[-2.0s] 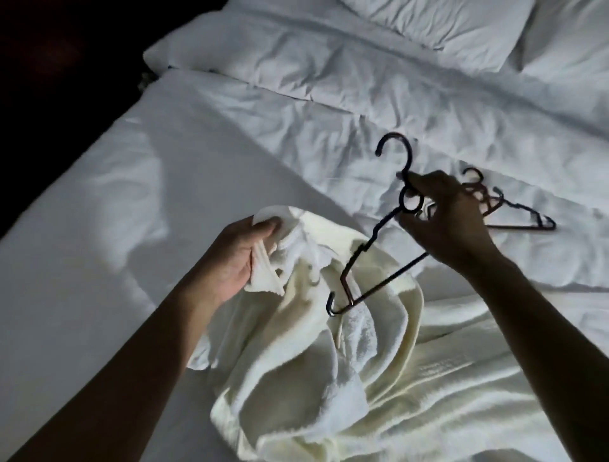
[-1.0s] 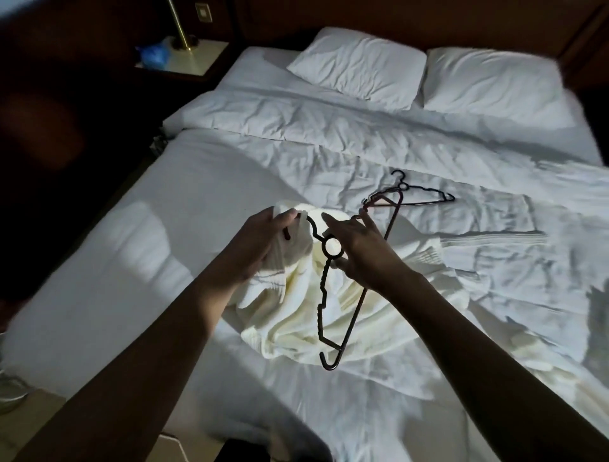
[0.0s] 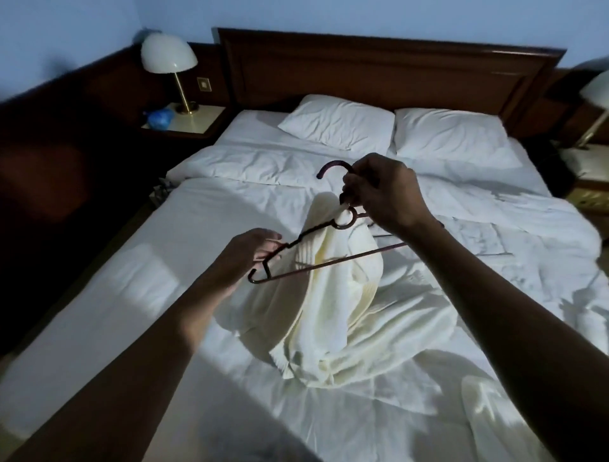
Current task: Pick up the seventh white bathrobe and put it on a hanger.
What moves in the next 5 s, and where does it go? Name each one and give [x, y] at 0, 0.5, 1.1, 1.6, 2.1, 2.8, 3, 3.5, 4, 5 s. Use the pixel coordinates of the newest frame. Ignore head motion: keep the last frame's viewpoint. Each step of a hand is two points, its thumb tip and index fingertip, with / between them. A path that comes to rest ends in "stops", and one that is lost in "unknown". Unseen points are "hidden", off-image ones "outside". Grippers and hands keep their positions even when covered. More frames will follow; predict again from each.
white bathrobe with belt: [338, 305] [338, 285] [334, 241] [329, 259] [326, 261] [344, 206] [351, 186] [363, 60] [346, 120] [344, 132]
dark red plastic hanger: [349, 238] [356, 196] [372, 174] [347, 200] [317, 202] [335, 91] [349, 48] outside outside outside
left hand: [271, 234]/[279, 241] [302, 252]/[294, 260] [331, 221]/[330, 221] [318, 169]/[296, 176] [290, 169]/[282, 164] [305, 60]/[273, 79] [320, 13]/[300, 24] [225, 9]/[225, 28] outside/[222, 26] [360, 90]/[267, 45]
right hand: [350, 180]/[352, 182] [384, 114]/[385, 121] [406, 112]/[408, 119] [375, 132]/[375, 147] [394, 203]/[405, 211] [410, 68]/[420, 54] [422, 20]/[427, 31] outside outside outside

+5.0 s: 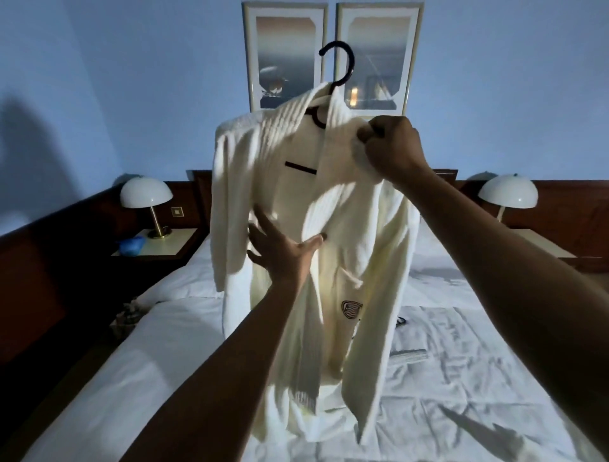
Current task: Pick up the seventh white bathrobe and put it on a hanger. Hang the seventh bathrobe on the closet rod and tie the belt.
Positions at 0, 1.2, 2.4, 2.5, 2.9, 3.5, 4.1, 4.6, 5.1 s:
white bathrobe with belt: [319, 267] [329, 281] [76, 443] outside hidden hidden hidden hidden hidden
dark red plastic hanger: [308, 145] [330, 184] outside outside hidden hidden hidden hidden hidden
left hand: [325, 234]/[253, 211] [252, 244]/[238, 245] outside outside unknown
right hand: [370, 130]/[365, 143] [378, 161]/[376, 166] [84, 265]/[92, 262] outside unknown

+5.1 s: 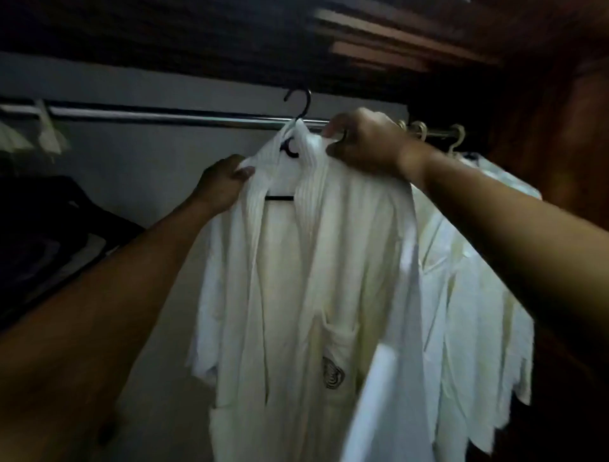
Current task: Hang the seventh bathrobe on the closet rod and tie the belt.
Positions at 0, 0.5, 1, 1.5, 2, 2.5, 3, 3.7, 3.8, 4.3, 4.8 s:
white bathrobe with belt: [304, 305] [295, 293] [276, 302] [282, 305] [282, 295] [277, 292] [287, 298] [283, 310] [284, 314] [286, 309] [233, 318]
dark red plastic hanger: [287, 177] [277, 195] [280, 197] [287, 194] [289, 195] [285, 196] [274, 195] [267, 200] [267, 200] [267, 200] hidden
left hand: [252, 166]/[250, 167] [259, 188]/[239, 164] [269, 209]/[266, 206] [225, 226]/[234, 223] [207, 207]/[214, 194] [217, 180]/[219, 175] [294, 208]/[291, 231] [306, 302]/[309, 295] [282, 314]/[289, 309] [251, 369]/[243, 347] [219, 394]/[205, 382]
right hand: [331, 146]/[325, 133] [310, 173]/[306, 164] [321, 197]/[298, 172] [310, 188]/[313, 170] [341, 186]/[344, 190] [338, 190]/[339, 192] [349, 214]/[362, 231] [354, 298]/[352, 280] [362, 327]/[361, 306] [294, 434]/[306, 387] outside

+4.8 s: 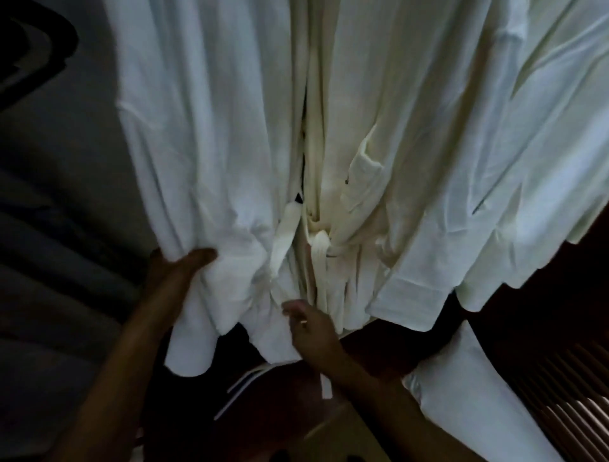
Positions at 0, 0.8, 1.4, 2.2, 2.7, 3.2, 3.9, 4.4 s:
white bathrobe with belt: [224, 162] [206, 192] [220, 198] [305, 174] [297, 175] [289, 154] [293, 175] [327, 188]
left hand: [219, 251]/[203, 237] [182, 287]/[191, 286] [223, 286]/[232, 281] [377, 295]/[367, 273] unknown
right hand: [296, 314]/[285, 308] [295, 270]/[280, 287] [339, 387]/[343, 363] [317, 324]/[341, 295] [354, 304]/[379, 292] [267, 276]/[333, 238] [277, 290]/[327, 249] [351, 285]/[362, 260]

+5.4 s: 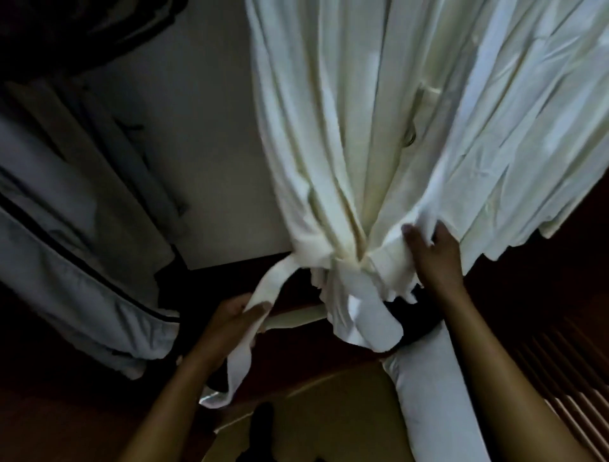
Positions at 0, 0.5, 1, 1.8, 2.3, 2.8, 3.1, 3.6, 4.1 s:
white bathrobe with belt: [352, 162] [323, 172] [316, 184] [326, 183] [319, 184] [323, 183] [326, 184] [329, 181] [320, 179]
left hand: [266, 302]/[268, 308] [272, 360]/[275, 362] [301, 335]/[306, 339] [337, 307]/[328, 302] [321, 313]/[316, 315] [310, 332]/[313, 332] [326, 307]/[324, 304] [333, 315]/[324, 306] [306, 318]/[302, 317]
right hand: [405, 226]/[411, 225] [387, 384]/[388, 363] [336, 356]/[327, 339] [349, 344]/[349, 357] [331, 353]/[330, 363] [328, 303]/[320, 295] [334, 313]/[328, 304] [335, 284]/[334, 295] [422, 282]/[432, 275]

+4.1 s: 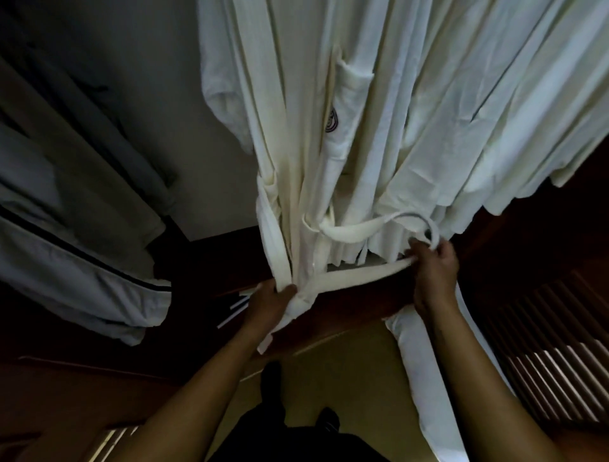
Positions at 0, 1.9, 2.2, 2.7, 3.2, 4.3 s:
white bathrobe with belt: [300, 133] [301, 112] [293, 107] [299, 100] [299, 100] [331, 47]
left hand: [294, 282]/[292, 281] [264, 244]/[269, 236] [242, 222]/[245, 218] [248, 185]/[254, 183] [248, 32]/[256, 24] outside
right hand: [412, 240]/[424, 232] [291, 157]/[295, 167] [271, 217]/[282, 216] [295, 205]/[294, 190] [283, 67]/[278, 40] outside

